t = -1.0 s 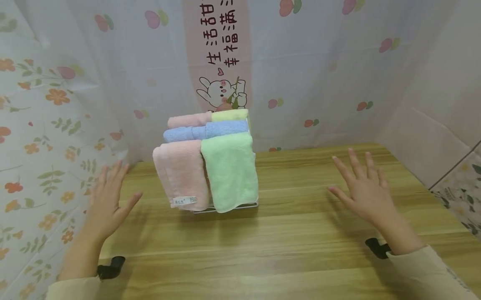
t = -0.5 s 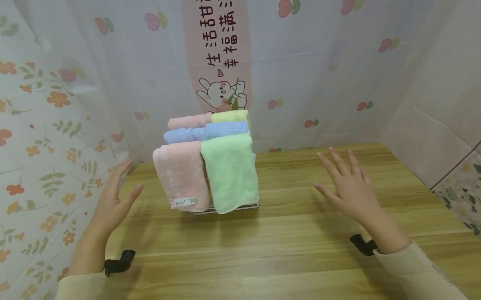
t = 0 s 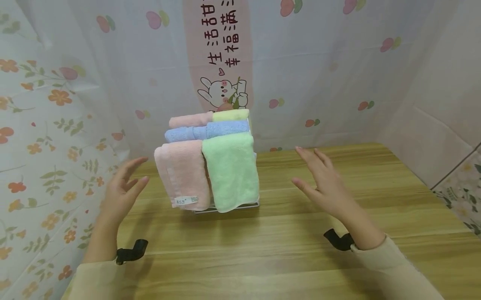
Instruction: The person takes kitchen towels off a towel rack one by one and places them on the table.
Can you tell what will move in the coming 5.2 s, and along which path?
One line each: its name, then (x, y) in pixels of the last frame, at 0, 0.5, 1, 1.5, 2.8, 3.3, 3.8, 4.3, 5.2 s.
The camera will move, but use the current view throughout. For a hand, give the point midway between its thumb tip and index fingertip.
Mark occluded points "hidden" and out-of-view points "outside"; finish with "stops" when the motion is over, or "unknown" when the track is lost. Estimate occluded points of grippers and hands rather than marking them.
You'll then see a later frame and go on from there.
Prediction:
light green towel: (232, 171) (232, 171) (232, 171) (232, 171) (232, 168) (235, 159) (240, 145) (254, 124) (293, 119)
left hand: (147, 167) (160, 164) (165, 163) (168, 161) (173, 170) stops
right hand: (297, 164) (272, 160) (255, 152) (246, 143) (244, 141) (251, 133) (264, 123) (280, 110) (314, 103)

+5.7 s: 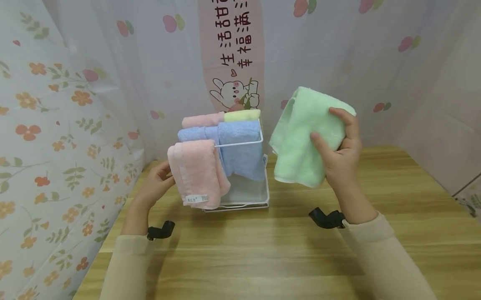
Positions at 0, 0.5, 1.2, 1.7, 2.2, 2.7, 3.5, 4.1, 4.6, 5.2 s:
light green towel: (308, 137) (317, 151) (316, 169) (308, 181) (299, 181) (296, 176) (289, 172) (290, 174) (291, 175) (294, 177)
right hand: (325, 120) (328, 132) (322, 149) (309, 160) (297, 161) (294, 157) (287, 155) (288, 155) (290, 157) (299, 160)

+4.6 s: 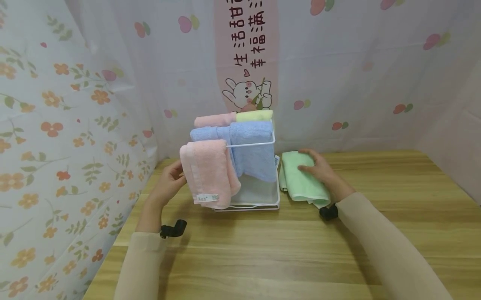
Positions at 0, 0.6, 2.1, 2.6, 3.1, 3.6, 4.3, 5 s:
right hand: (302, 159) (311, 162) (300, 167) (285, 175) (257, 176) (233, 166) (218, 151) (210, 153)

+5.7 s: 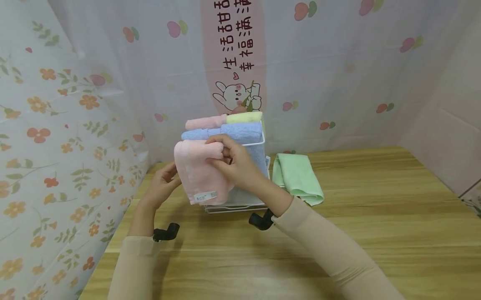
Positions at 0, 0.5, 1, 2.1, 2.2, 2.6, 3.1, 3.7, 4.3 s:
pink towel with white label: (202, 171) (214, 166) (222, 163) (244, 143) (246, 142) (253, 133) (266, 124) (284, 117) (306, 115)
right hand: (209, 153) (223, 149) (233, 147) (257, 133) (260, 132) (272, 124) (286, 117) (308, 112) (336, 108)

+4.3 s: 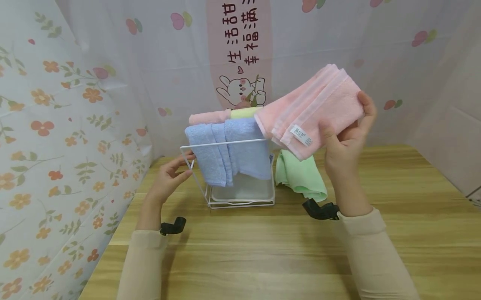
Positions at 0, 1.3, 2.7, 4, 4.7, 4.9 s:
pink towel with white label: (313, 111) (337, 168) (334, 179) (337, 180) (338, 187) (338, 187)
right hand: (343, 104) (358, 142) (337, 156) (336, 165) (340, 156) (338, 152)

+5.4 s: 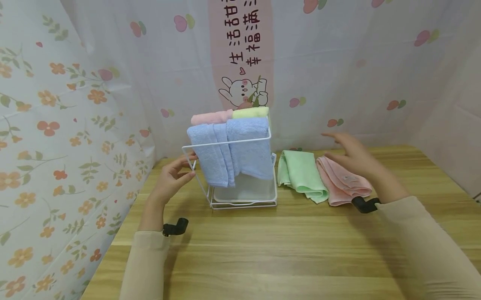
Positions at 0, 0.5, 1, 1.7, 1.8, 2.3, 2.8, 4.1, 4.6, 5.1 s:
blue towel: (250, 147) (250, 147) (250, 147) (250, 147) (250, 147) (250, 147) (250, 148) (250, 138) (252, 136) (250, 134)
right hand: (326, 144) (306, 135) (289, 130) (267, 122) (266, 123) (261, 124) (256, 131) (259, 119) (262, 116) (260, 113)

